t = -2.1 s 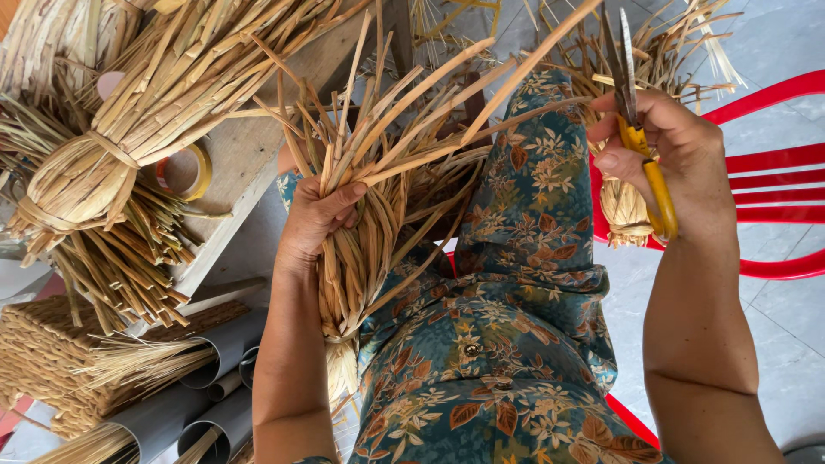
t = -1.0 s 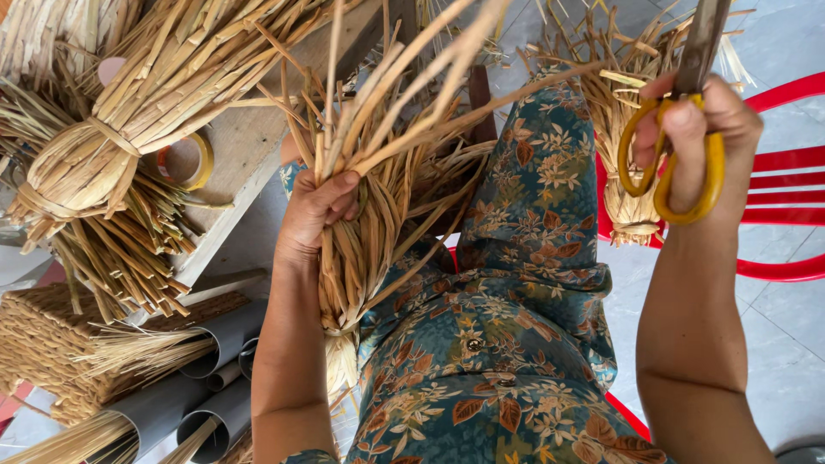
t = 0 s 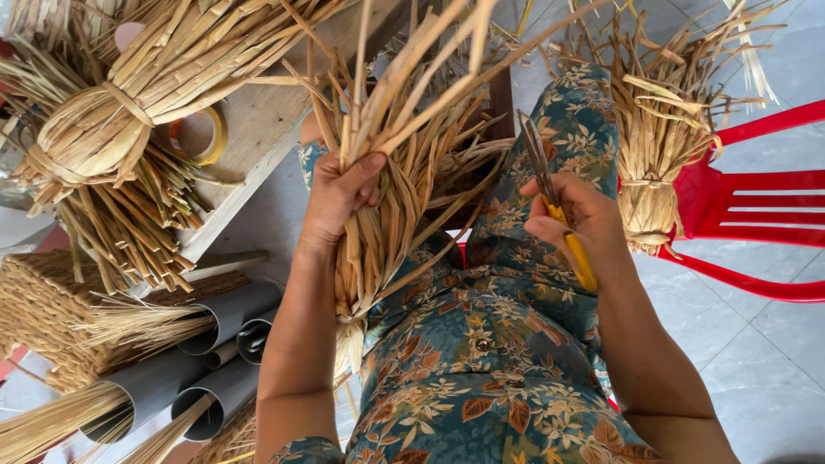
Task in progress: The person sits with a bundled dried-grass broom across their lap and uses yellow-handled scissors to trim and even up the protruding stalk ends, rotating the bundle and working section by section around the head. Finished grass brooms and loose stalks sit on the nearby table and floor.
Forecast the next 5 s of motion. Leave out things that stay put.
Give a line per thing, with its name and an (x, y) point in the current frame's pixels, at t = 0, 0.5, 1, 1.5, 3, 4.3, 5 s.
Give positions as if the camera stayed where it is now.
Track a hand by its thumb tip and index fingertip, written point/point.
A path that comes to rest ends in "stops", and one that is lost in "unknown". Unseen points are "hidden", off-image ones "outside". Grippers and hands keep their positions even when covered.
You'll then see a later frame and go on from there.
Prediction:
yellow-handled scissors: (554, 209) (547, 147) (586, 138) (495, 262) (537, 186) (541, 142) (529, 199)
tied dried-grass bundle: (380, 200) (392, 197) (387, 195) (353, 199) (376, 178) stops
left hand: (378, 158)/(378, 165) (410, 172)/(407, 153) (383, 159)/(386, 165) (291, 124)/(303, 142) (382, 130)/(390, 122) (402, 145)/(414, 140) (405, 142)/(411, 136)
right hand: (527, 225)/(530, 192) (511, 175)/(519, 135) (557, 145)/(557, 130) (482, 282)/(487, 261) (525, 183)/(514, 177) (516, 151)/(521, 135) (502, 213)/(510, 183)

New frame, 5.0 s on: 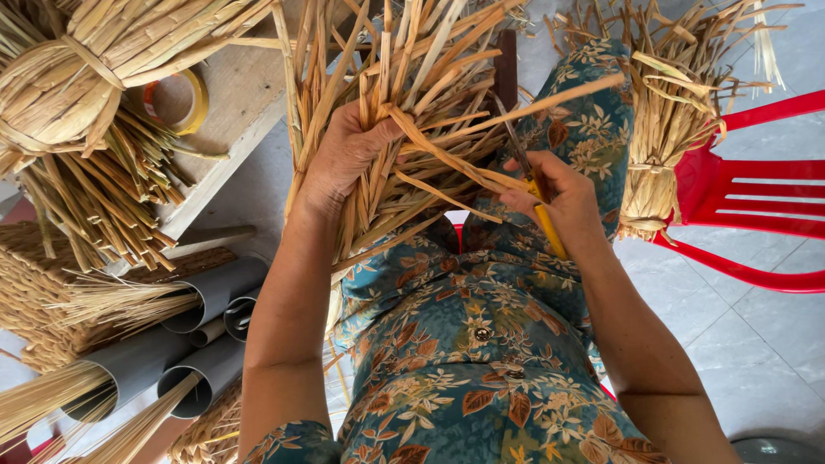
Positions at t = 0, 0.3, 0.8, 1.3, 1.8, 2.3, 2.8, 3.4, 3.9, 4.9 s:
yellow-handled scissors: (532, 184) (525, 188) (521, 183) (535, 210) (524, 204) (522, 204) (517, 203) (547, 182) (512, 193) (533, 169)
left hand: (406, 119)/(412, 112) (414, 125)/(415, 112) (414, 136)/(416, 106) (420, 140)/(415, 93) (425, 144)/(413, 84) (426, 144)/(415, 86) (431, 152)/(418, 88) (423, 135)/(420, 96) (409, 119)/(413, 96) (413, 117)/(418, 98)
right hand: (504, 198)/(513, 166) (490, 201)/(500, 159) (490, 195)/(502, 158) (507, 226)/(521, 187) (494, 224)/(506, 190) (495, 228)/(505, 196) (492, 226)/(500, 189) (517, 201)/(521, 180) (482, 213)/(494, 179) (502, 180)/(514, 156)

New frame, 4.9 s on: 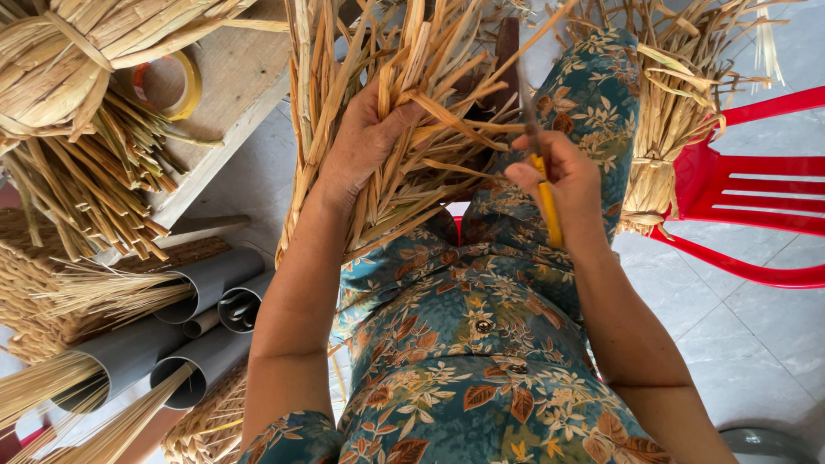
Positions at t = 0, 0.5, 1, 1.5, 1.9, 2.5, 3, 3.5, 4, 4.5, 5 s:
yellow-handled scissors: (539, 160) (495, 217) (490, 240) (462, 186) (483, 184) (501, 179) (583, 134) (583, 138) (576, 142) (528, 107) (531, 95)
tied dried-grass bundle: (384, 144) (375, 141) (373, 139) (368, 142) (372, 100) (385, 112) (358, 89) (353, 96) (356, 86) (372, 89) (377, 105)
left hand: (419, 103)/(424, 84) (388, 87)/(388, 63) (371, 80)/(371, 56) (340, 81)/(357, 62) (328, 64)/(327, 31) (455, 152)/(454, 53) (378, 77)/(375, 39) (366, 65)/(370, 29) (393, 64)/(398, 41) (423, 85)/(406, 55) (432, 106)/(422, 62)
right hand: (508, 171)/(520, 146) (476, 242)/(488, 204) (472, 257)/(487, 225) (412, 167)/(418, 148) (451, 155)/(458, 124) (469, 162)/(482, 128) (565, 123)/(563, 101) (568, 124)/(567, 102) (553, 135)/(569, 97) (493, 140)/(520, 80) (498, 116)/(526, 58)

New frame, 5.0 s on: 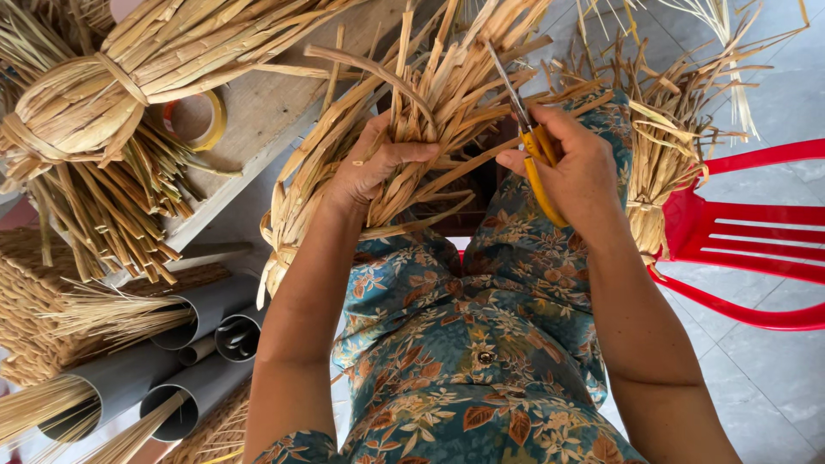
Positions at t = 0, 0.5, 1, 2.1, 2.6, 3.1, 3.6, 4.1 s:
yellow-handled scissors: (531, 142) (487, 176) (499, 179) (569, 126) (580, 123) (800, 202) (687, 222) (792, 231)
tied dried-grass bundle: (387, 144) (366, 167) (381, 167) outside outside stops
tied dried-grass bundle: (664, 157) (664, 157) (664, 157) (664, 157) (664, 157) (664, 157) (678, 148) (741, 143)
left hand: (440, 148)/(431, 109) (462, 165)/(444, 83) (343, 235)/(273, 147) (148, 24)/outside (289, 32)/outside (428, 97)/(434, 88) (432, 91)/(440, 82) (422, 105)/(424, 93)
right hand: (501, 159)/(526, 110) (465, 154)/(466, 131) (475, 125)/(477, 119) (562, 97)/(547, 78) (584, 90)/(559, 72) (798, 157)/(818, 159) (638, 197)/(718, 193) (755, 161)/(728, 151)

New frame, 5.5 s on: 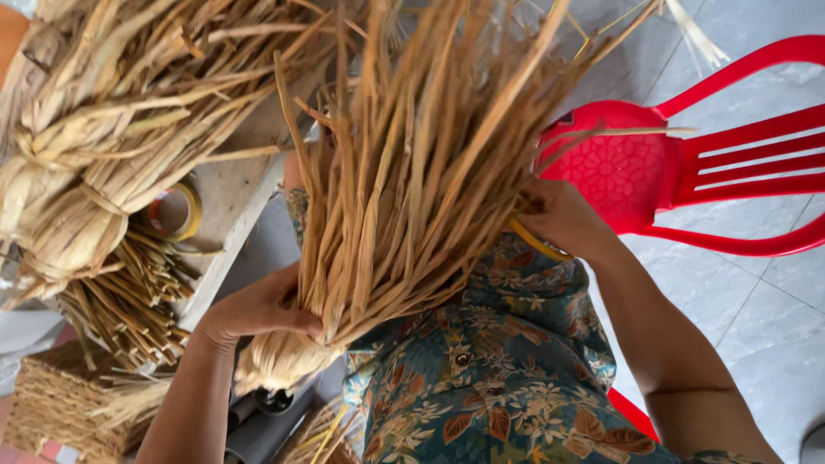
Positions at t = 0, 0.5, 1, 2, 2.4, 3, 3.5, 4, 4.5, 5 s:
yellow-handled scissors: (522, 229) (583, 278) (628, 302) (519, 239) (506, 236) (543, 216) (476, 241) (487, 217) (498, 204) (514, 204)
tied dried-grass bundle: (393, 213) (435, 223) (420, 219) (409, 222) stops
left hand: (321, 330)/(338, 262) (420, 203)/(389, 160) (404, 156)/(403, 124) (381, 164)/(380, 158) (390, 166)/(383, 155) (362, 160)/(382, 151) (381, 162)/(387, 144) (376, 168)/(384, 141) (386, 165)/(403, 151) (396, 166)/(399, 147)
right hand: (501, 215)/(496, 195) (572, 290)/(575, 253) (621, 333)/(607, 277) (505, 271)/(503, 204) (487, 268)/(483, 207) (517, 244)/(518, 193) (462, 279)/(464, 211) (465, 248)/(465, 191) (476, 228)/(478, 177) (494, 223)/(495, 187)

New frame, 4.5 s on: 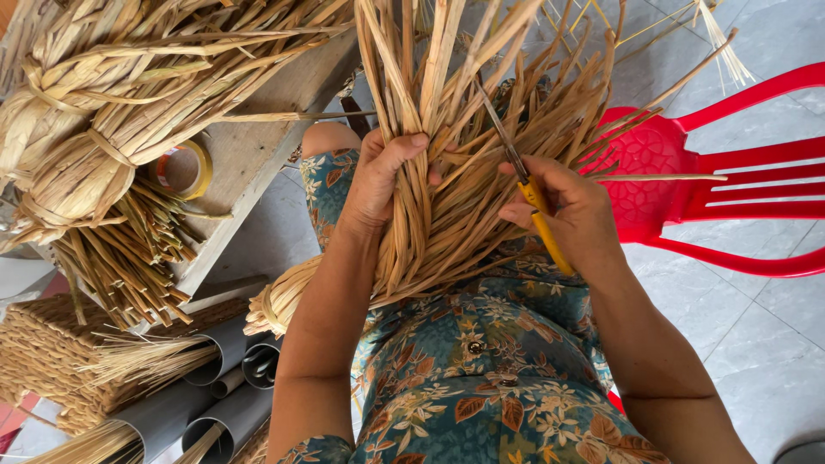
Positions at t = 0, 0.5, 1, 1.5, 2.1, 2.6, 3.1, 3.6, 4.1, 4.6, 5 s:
yellow-handled scissors: (528, 191) (541, 194) (531, 199) (541, 189) (534, 189) (540, 196) (556, 200) (560, 236) (582, 243) (581, 233) (587, 237)
left hand: (420, 139)/(438, 126) (431, 141)/(436, 121) (452, 158)/(453, 140) (449, 153)/(454, 123) (448, 158)/(450, 111) (443, 163)/(444, 113) (427, 157)/(423, 87) (404, 129)/(323, 61) (509, 215)/(463, 130) (460, 164)/(471, 136) (440, 138)/(451, 132)
right hand: (503, 213)/(510, 162) (519, 211)/(522, 175) (500, 233)/(526, 170) (510, 219)/(527, 164) (508, 210)/(515, 169) (516, 221)/(520, 175) (533, 230)/(539, 180) (539, 253)/(552, 222) (562, 264)/(565, 227) (564, 250)/(562, 224) (567, 255)/(573, 237)

